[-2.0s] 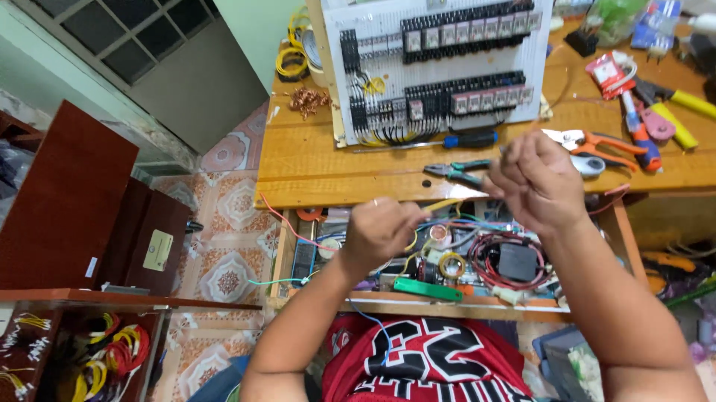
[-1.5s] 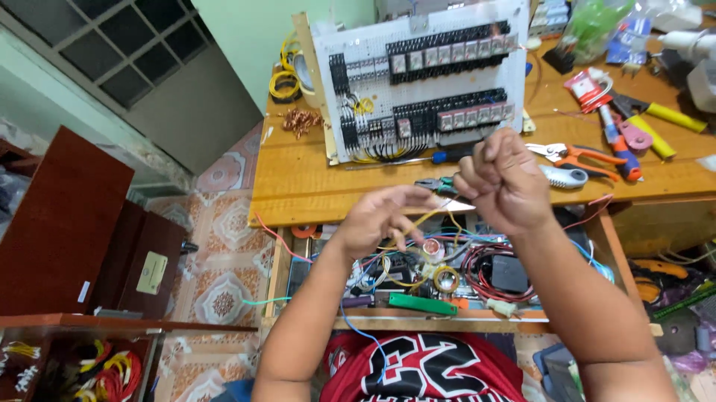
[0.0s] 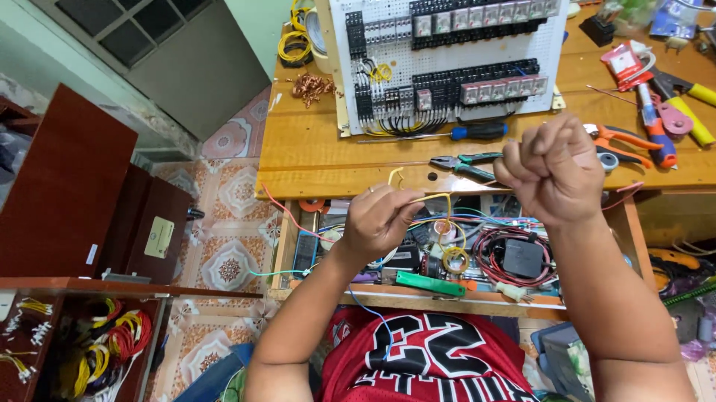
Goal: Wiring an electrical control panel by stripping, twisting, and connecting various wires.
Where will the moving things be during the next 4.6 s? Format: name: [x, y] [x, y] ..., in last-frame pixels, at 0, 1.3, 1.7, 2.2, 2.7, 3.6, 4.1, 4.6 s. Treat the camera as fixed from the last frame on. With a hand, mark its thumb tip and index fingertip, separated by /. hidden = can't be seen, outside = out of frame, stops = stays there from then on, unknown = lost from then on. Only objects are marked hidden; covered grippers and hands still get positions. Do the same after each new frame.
yellow wire with stripped copper end: [434, 197] [463, 202] [465, 211] [486, 214] [486, 219] [432, 210] [426, 158] [447, 128]
left hand: [420, 207]/[420, 198] [452, 237]/[453, 215] [449, 223]/[437, 223] [440, 247]/[422, 252] [398, 273]/[377, 280] [322, 275]/[311, 278] [326, 189]/[326, 187] [474, 190]/[469, 158]
right hand: [560, 133]/[543, 152] [522, 142]/[504, 160] [514, 147]/[501, 166] [544, 145]/[555, 152] [674, 69]/[660, 94] outside outside/[695, 4] outside

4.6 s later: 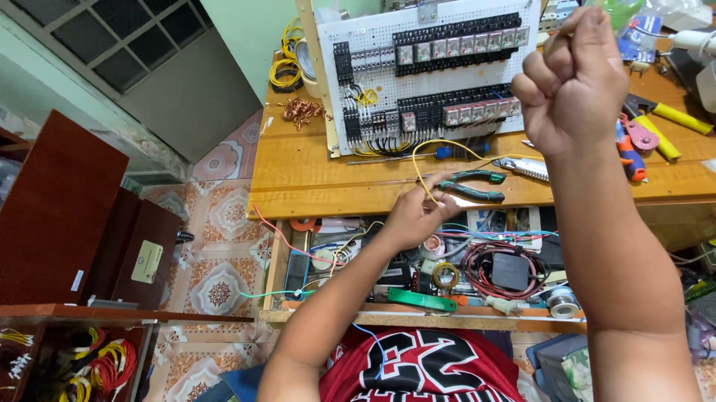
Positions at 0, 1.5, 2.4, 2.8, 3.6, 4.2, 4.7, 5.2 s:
yellow wire with stripped copper end: [431, 145] [399, 173] [401, 158] [413, 189] [436, 198] [427, 206] [405, 194] [418, 205]
left hand: [459, 203]/[453, 174] [388, 191]/[389, 199] [430, 191]/[428, 163] [435, 207]/[438, 210] [442, 202]/[457, 214] [406, 191]/[415, 166] [439, 210]/[453, 198] [397, 181]/[400, 157]
right hand: [596, 11]/[571, 27] [516, 264]/[513, 233] [422, 204]/[427, 203] [457, 199]/[460, 193] [464, 192]/[468, 187] [457, 195]/[461, 193] [464, 193]/[462, 190] [457, 216]/[456, 219]

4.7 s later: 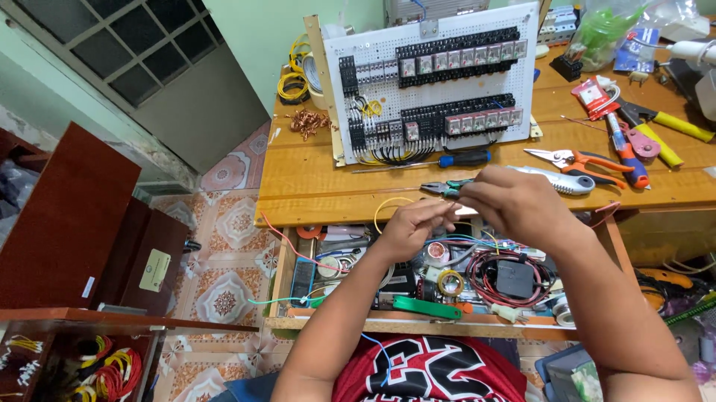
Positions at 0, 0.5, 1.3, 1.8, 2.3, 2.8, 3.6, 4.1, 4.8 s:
yellow wire with stripped copper end: [408, 201] [422, 212] [414, 207] [387, 196] [434, 217] [392, 200] [417, 199] [437, 227] [433, 228]
left hand: [442, 217]/[456, 205] [401, 188]/[403, 165] [448, 231]/[464, 222] [421, 202]/[436, 185] [408, 196]/[422, 188] [438, 212]/[448, 202] [435, 213]/[439, 212] [435, 204]/[440, 206] [437, 212]/[441, 200]
right hand: [466, 199]/[465, 196] [460, 222]/[459, 225] [466, 190]/[465, 190] [439, 228]/[430, 220] [443, 203]/[438, 196] [446, 211]/[443, 205] [432, 214]/[429, 209] [451, 189]/[455, 195] [455, 192]/[454, 196]

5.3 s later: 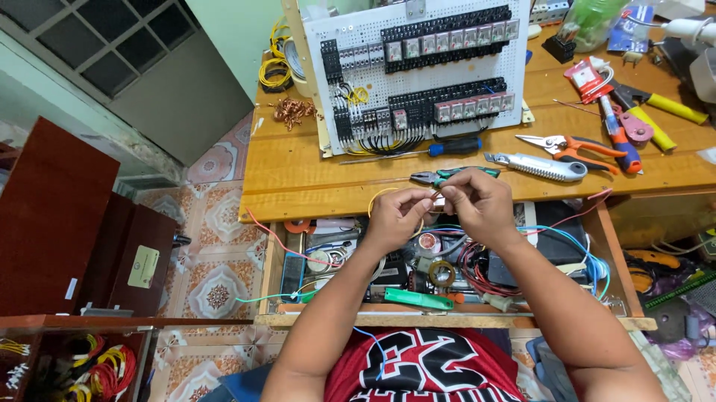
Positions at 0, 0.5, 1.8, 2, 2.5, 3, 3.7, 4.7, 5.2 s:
yellow wire with stripped copper end: [420, 193] [428, 200] [424, 203] [411, 183] [430, 202] [419, 194] [421, 188] [418, 183] [407, 177]
left hand: [429, 201]/[433, 196] [428, 200]/[432, 199] [415, 190]/[415, 186] [428, 209]/[436, 209] [415, 189]/[419, 181] [410, 183]/[410, 180] [416, 187]/[419, 186] [425, 197]/[429, 192] [424, 195]/[423, 196]
right hand: [445, 183]/[442, 187] [446, 184]/[445, 185] [434, 190]/[434, 191] [449, 176]/[451, 179] [444, 184]/[445, 187] [428, 197]/[430, 199] [437, 183]/[436, 186] [432, 192]/[434, 193] [430, 210]/[417, 183]

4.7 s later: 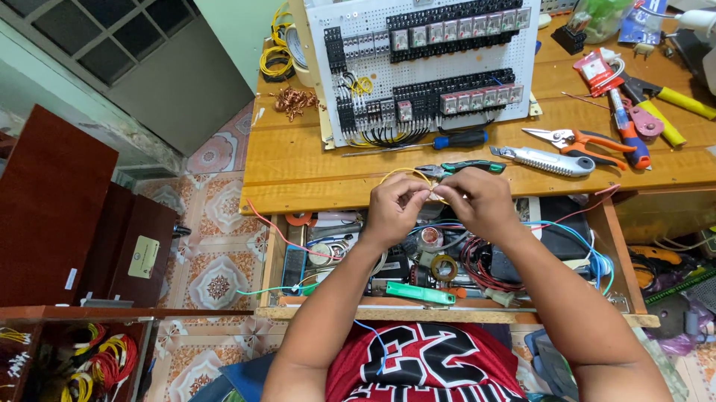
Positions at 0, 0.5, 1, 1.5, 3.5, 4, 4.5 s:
yellow wire with stripped copper end: [423, 176] [412, 170] [417, 172] [421, 173] [408, 160] stops
left hand: [429, 191]/[433, 186] [428, 189]/[428, 190] [415, 178]/[414, 176] [431, 199]/[432, 198] [409, 168]/[408, 168] stops
right hand: [437, 186]/[439, 187] [435, 205]/[422, 177] [428, 204]/[424, 202] [436, 188]/[433, 188] unknown

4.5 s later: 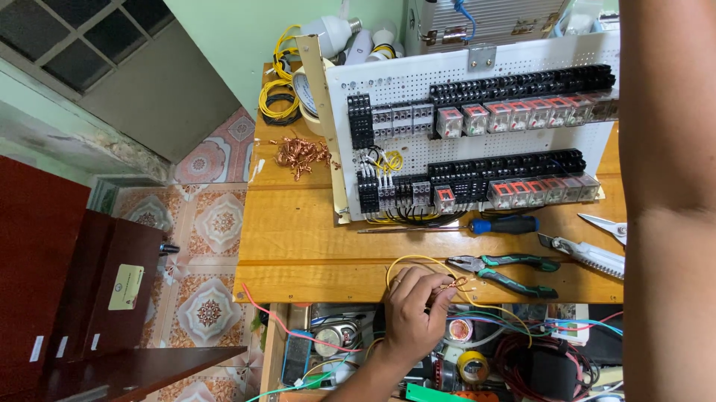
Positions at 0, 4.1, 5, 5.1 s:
right hand: [570, 46]/[620, 22] [537, 106]/[516, 92] [464, 313]/[467, 297] [469, 315]/[472, 295]

